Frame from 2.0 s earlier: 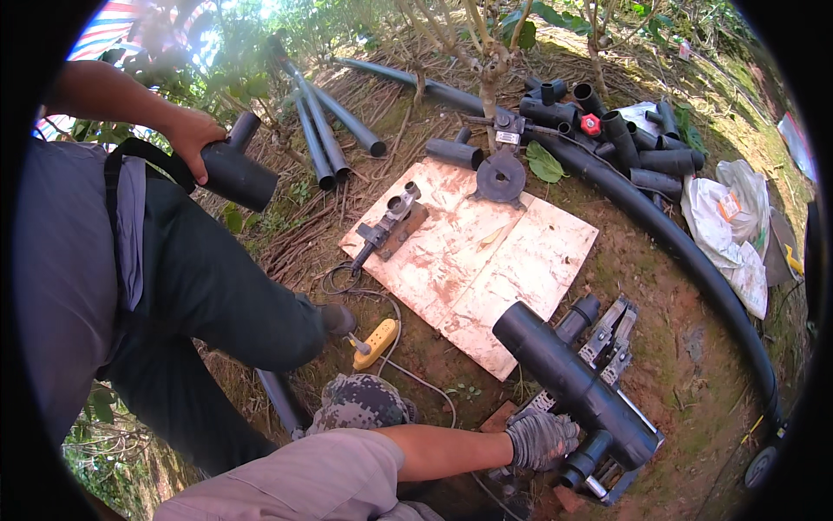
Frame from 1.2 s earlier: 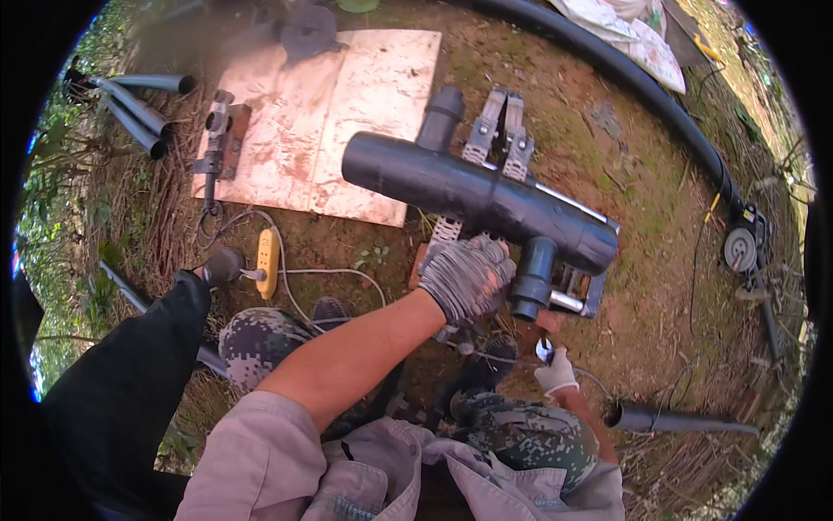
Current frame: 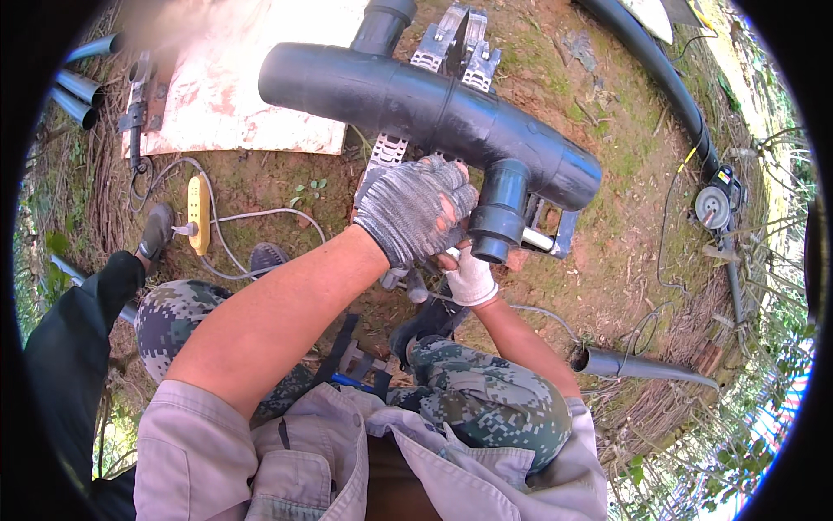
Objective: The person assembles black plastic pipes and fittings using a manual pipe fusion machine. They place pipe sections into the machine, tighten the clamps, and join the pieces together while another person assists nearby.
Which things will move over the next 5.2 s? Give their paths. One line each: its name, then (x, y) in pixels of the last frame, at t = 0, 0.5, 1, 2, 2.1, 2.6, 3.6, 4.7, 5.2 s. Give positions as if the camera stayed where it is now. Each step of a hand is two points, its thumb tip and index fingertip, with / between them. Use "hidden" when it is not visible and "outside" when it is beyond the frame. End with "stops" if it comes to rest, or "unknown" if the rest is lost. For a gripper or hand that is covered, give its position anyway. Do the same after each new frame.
slim silver wrench: (453, 254) (495, 276) stops
left hand: (458, 222)/(458, 196) (457, 212)/(458, 194) (452, 215)/(454, 195) (458, 220)/(461, 198) (440, 245)/(446, 231) (424, 250)/(414, 235) (450, 238)/(443, 212) (423, 292)/(406, 257) (410, 257)/(388, 234)
right hand: (437, 258)/(447, 242) (462, 277)/(470, 269) (439, 249)/(439, 251) (430, 244)/(428, 247) (433, 237)/(430, 245) (442, 228)/(435, 233) (422, 282)/(413, 256) (531, 244)/(527, 227) (518, 165)/(500, 190)

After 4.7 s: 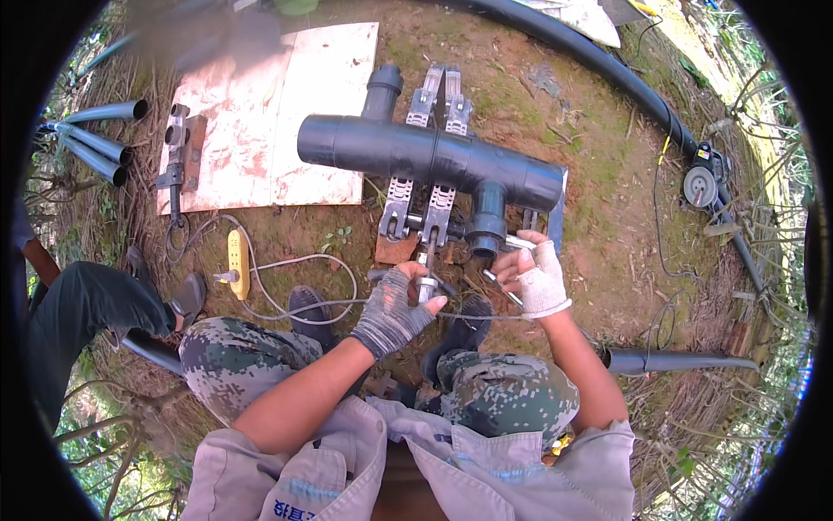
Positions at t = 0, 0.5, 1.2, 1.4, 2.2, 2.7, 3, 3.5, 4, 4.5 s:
black pipe assembly with two side branches: (433, 156) (429, 151) (388, 128) (335, 108) (316, 139) (309, 150) stops
metal pipe fusion machine with clamps: (445, 202) (441, 202) (443, 170) (443, 170) (443, 170) (443, 170) (455, 184) (455, 183) (467, 171) (472, 178)
left hand: (440, 303)/(423, 277) (426, 278)/(406, 262) (305, 140)/(349, 146) (272, 113)/(311, 107) (289, 139)/(302, 159) (391, 236)/(392, 247) (449, 267)/(437, 261) (439, 267)/(427, 249) (477, 245)/(466, 226) (485, 272)/(476, 267)
right hand: (521, 247)/(517, 236) (493, 184)/(486, 208) (409, 198)/(437, 180) (355, 170)/(383, 160) (458, 331)/(476, 321) (459, 314)/(475, 312) (475, 309)/(487, 300) (447, 312)/(457, 300) (377, 289)/(383, 269) (514, 302)/(510, 290)

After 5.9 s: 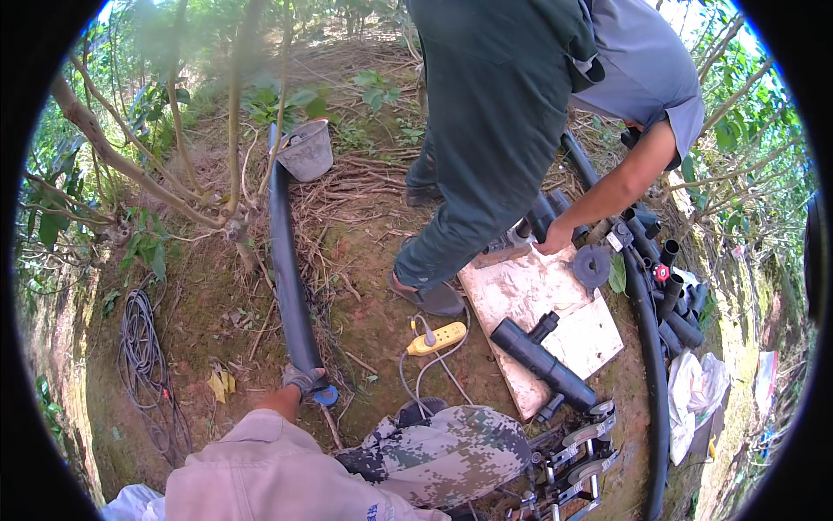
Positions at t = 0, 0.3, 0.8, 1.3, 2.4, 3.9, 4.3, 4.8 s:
long black plastic pipe: (285, 260) (292, 271) (267, 290) (279, 287) (285, 326) (433, 420) (518, 466) outside
left hand: (323, 372)/(302, 367) (342, 403)/(329, 395) (310, 428)/(298, 422) (333, 430)/(325, 423) (321, 478)/(362, 470) (410, 409)/(441, 415) outside (402, 363)/(416, 370)
right hand: outside outside outside outside outside/(569, 514) unknown

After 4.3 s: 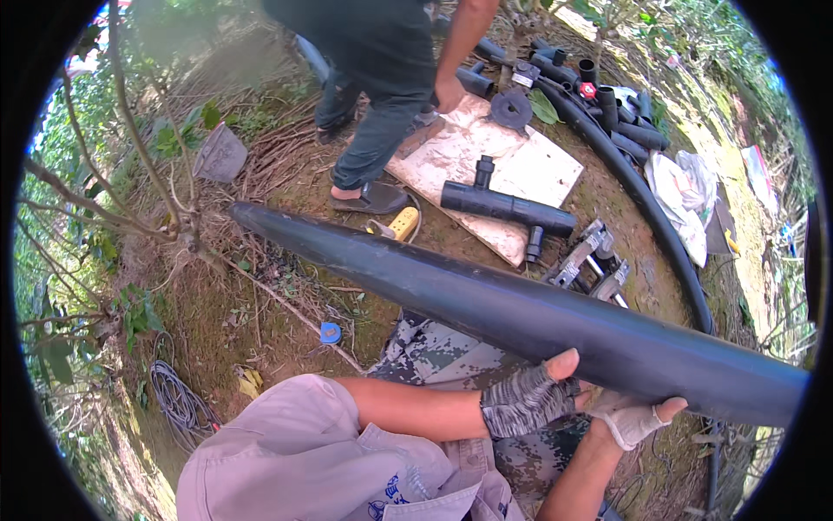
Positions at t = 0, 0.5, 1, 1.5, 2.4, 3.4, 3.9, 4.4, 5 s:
long black plastic pipe: (534, 317) (636, 415) (638, 418) (535, 348) (643, 378) (622, 357) (547, 436) stops
left hand: (561, 349)/(591, 350) (356, 253)/(382, 262) (307, 186)/(338, 192) (300, 112)/(326, 116) (540, 182)/(538, 177) (613, 273)/(593, 280) (534, 269)/(521, 261) (556, 353)/(544, 343) (657, 338)/(648, 335)
right hand: (682, 412)/(662, 348) (717, 493)/(726, 426) (698, 477)/(692, 445) (666, 519)/(660, 500) (660, 480)/(668, 452) (647, 436)/(623, 432) (608, 430)/(608, 429) (564, 460)/(561, 467) outside

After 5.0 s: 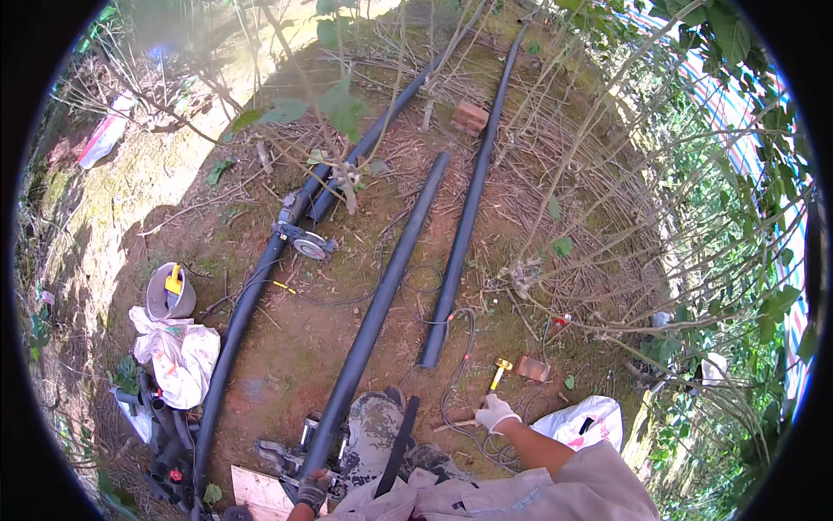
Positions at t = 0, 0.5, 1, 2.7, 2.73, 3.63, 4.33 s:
long black plastic pipe: (384, 297) (384, 297) (384, 297) (429, 170) (429, 171) (434, 137) (430, 132)
red clay brick: (471, 113) (471, 113) (471, 113) (466, 107) (466, 108) (445, 155) (444, 137)
left hand: (330, 479)/(328, 475) (319, 392)/(319, 390) (356, 358)/(351, 358) (444, 168)/(440, 163) (443, 168)/(439, 162) (439, 127)/(433, 129) (433, 123)/(428, 123)
right hand: (476, 414)/(486, 406) (458, 336)/(469, 333) (460, 211)/(462, 208) (473, 119)/(472, 102) (473, 120)/(471, 103) (429, 175)/(427, 165) (468, 129)/(465, 114)

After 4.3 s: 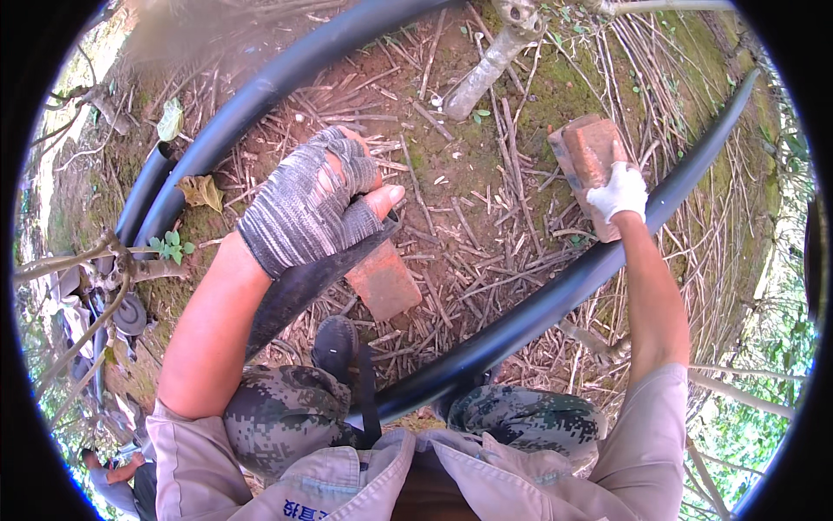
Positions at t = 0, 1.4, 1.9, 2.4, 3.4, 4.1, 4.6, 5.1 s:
long black plastic pipe: (284, 300) (289, 325) (299, 328) (289, 327) (344, 331) (247, 361) stops
red clay brick: (603, 169) (363, 298) (363, 298) (363, 298) hidden hidden hidden hidden
red clay brick: (573, 167) (585, 171) (386, 276) (365, 291) hidden hidden hidden hidden
red clay brick: (562, 162) (562, 162) (562, 162) (587, 160) (392, 305) (394, 271) (405, 272) (405, 272)
left hand: (390, 197)/(363, 185) (401, 211)/(373, 197) (415, 206)/(386, 194) (410, 203)/(374, 189) (421, 222)/(395, 218) (332, 473)/(309, 440) outside outside
right hand: (588, 193)/(618, 146) (574, 192)/(599, 154) (340, 305)/(368, 260) (583, 196)/(611, 172) (353, 318)/(402, 270) (405, 306)/(442, 271) (510, 470)/(521, 431) (551, 496)/(551, 443)

